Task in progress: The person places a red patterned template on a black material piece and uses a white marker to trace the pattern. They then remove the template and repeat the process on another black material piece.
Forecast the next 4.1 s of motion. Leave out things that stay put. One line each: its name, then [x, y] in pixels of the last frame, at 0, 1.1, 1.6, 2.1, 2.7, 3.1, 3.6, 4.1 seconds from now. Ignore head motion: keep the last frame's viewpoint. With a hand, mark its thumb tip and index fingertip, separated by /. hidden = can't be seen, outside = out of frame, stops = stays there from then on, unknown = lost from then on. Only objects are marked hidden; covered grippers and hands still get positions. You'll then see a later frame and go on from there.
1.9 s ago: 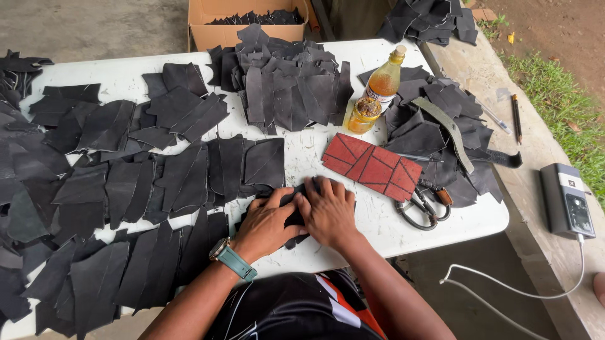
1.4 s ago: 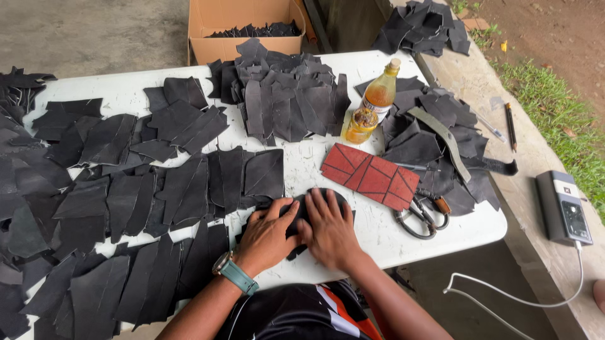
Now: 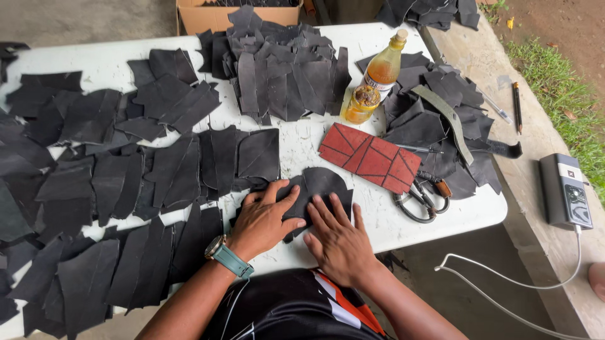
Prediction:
red patterned template: [370, 158] [370, 158] [370, 158] [370, 158] [374, 147] [280, 204] [297, 208] [296, 212]
white marker pen: [412, 148] [412, 148] [412, 148] [412, 148] hidden hidden hidden [460, 218]
left hand: [301, 225]/[294, 190] [301, 224]/[296, 191] [303, 230]/[295, 193] [294, 233]/[301, 211] [310, 170]/[282, 114] [250, 216]/[244, 191] [267, 219]/[246, 191] [262, 223]/[238, 197]
right hand: [308, 237]/[314, 206] [297, 224]/[303, 185] [308, 248]/[309, 206] [359, 219]/[367, 198] [405, 158]/[421, 146] [366, 198]/[368, 179] [399, 180]/[396, 150] [419, 277]/[432, 204]

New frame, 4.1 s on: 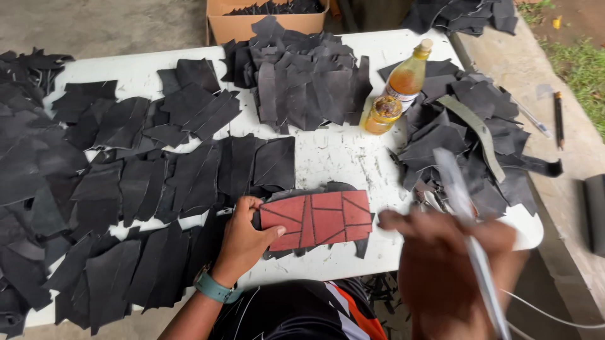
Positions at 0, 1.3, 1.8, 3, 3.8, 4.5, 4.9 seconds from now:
red patterned template: [316, 220] [299, 241] [290, 185] [284, 183] [305, 176] [313, 179] [312, 176]
black leather patchwork piece: [315, 222] [355, 238] [324, 190] [318, 195] [310, 190] stops
white marker pen: [471, 241] hidden [372, 174] [386, 177] [377, 165] [385, 168] [385, 169]
left hand: [281, 229]/[261, 202] [236, 222]/[244, 210] [237, 183]/[238, 159] [237, 174]/[237, 142] [250, 166]/[246, 148] [263, 177]/[257, 148] [259, 166]/[252, 148]
right hand: [427, 298]/[446, 223] [391, 175]/[406, 134] [384, 170]/[347, 177] [372, 176]/[344, 161] [353, 170]/[354, 151] [359, 172]/[360, 153] [359, 171]/[360, 154]

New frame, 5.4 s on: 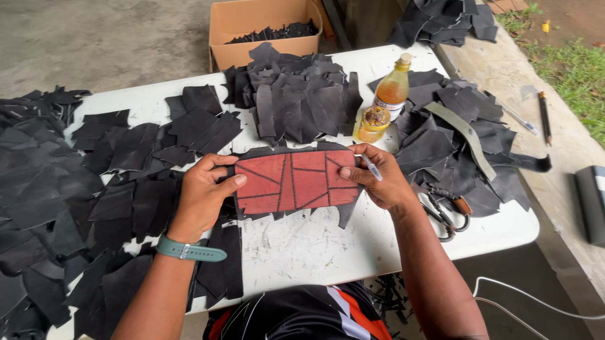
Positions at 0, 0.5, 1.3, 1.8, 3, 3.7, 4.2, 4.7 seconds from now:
white marker pen: [370, 165] [375, 171] [371, 163] [377, 167] [379, 169] [380, 174] [378, 169] [381, 174]
left hand: [244, 178]/[239, 160] [242, 180]/[235, 162] [252, 186]/[244, 159] [260, 184]/[251, 157] [255, 179]/[245, 150] [246, 182]/[241, 165] [247, 183]/[245, 168] [249, 190]/[245, 171]
right hand: [344, 171]/[345, 153] [344, 174]/[348, 160] [346, 166]/[350, 157] [354, 167]/[353, 158] [355, 169]/[357, 160] [348, 178]/[358, 170] [350, 174]/[355, 163] [350, 177]/[356, 164]

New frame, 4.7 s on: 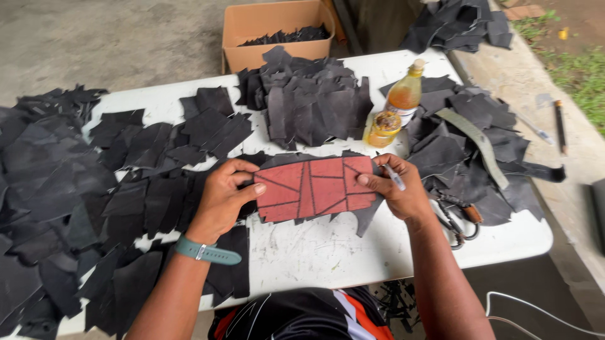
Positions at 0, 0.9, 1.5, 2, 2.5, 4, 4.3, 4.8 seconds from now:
red patterned template: [315, 188] [313, 188] [324, 189] [331, 193] [330, 195] [335, 216] [328, 216] [328, 220]
black leather patchwork piece: [315, 191] [315, 188] [322, 190] [326, 195] [325, 198] [332, 216] [325, 216] [318, 217]
white marker pen: [392, 176] [392, 172] [402, 176] [405, 176] [405, 178] [402, 190] [412, 186] [312, 171]
left hand: [262, 187]/[258, 168] [260, 185]/[256, 167] [272, 191]/[259, 162] [282, 195]/[270, 162] [280, 194]/[270, 164] [303, 220]/[315, 207] [317, 229]/[323, 215] [330, 238]/[335, 217]
right hand: [362, 177]/[368, 165] [362, 177]/[367, 165] [370, 180]/[376, 163] [377, 183]/[380, 167] [377, 184]/[380, 169] [369, 210]/[391, 182] [398, 182]/[391, 164] [297, 187]/[298, 184]

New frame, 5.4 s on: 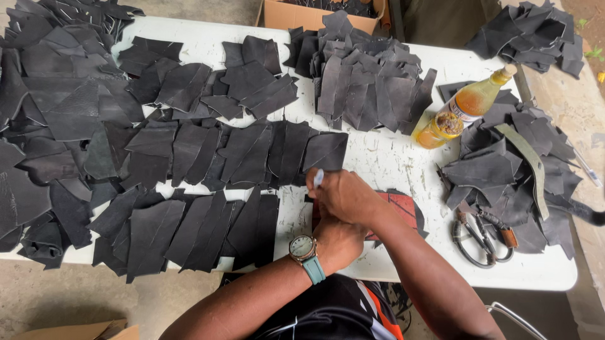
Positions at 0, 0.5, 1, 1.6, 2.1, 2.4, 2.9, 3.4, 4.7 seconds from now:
white marker pen: [318, 180] [312, 170] [305, 182] [337, 166] [341, 165] [350, 166] [365, 164] [367, 162] [351, 165]
left hand: [357, 234]/[358, 228] [355, 232]/[359, 224] [357, 233]/[358, 226] [357, 234]/[369, 212] stops
right hand: [311, 189]/[316, 186] [305, 191]/[310, 186] [305, 195]/[315, 184] [327, 181]/[330, 177] [327, 184]/[329, 179] [332, 182]/[335, 179] [352, 183]/[354, 180] [357, 181]/[360, 177] [350, 182]/[353, 177]

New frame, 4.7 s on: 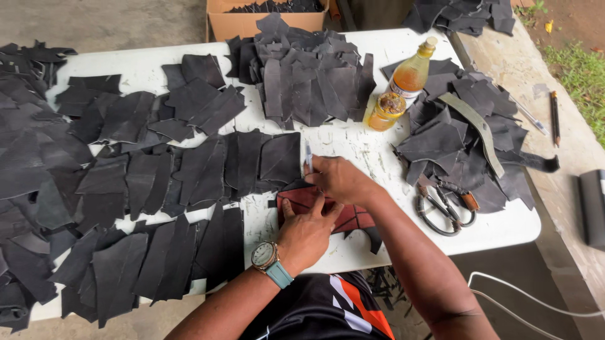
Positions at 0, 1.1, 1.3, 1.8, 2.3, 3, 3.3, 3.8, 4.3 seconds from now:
white marker pen: [309, 161] [304, 160] [305, 160] [331, 160] [359, 154] [378, 156] [383, 155] [381, 153] [395, 164]
left hand: [328, 228]/[337, 201] [327, 230]/[337, 204] [327, 230]/[337, 204] [332, 231]/[340, 205] [330, 225]/[346, 201] [336, 214]/[358, 197] [336, 215]/[359, 198] [339, 211]/[358, 196] [351, 223]/[361, 196]
right hand: [311, 179]/[313, 173] [293, 183]/[295, 180] [295, 182]/[296, 179] [315, 179]/[319, 179] [348, 175]/[348, 174] [367, 173]/[368, 169] [374, 174]/[373, 170] [370, 171]/[370, 167] [385, 181]/[385, 177]

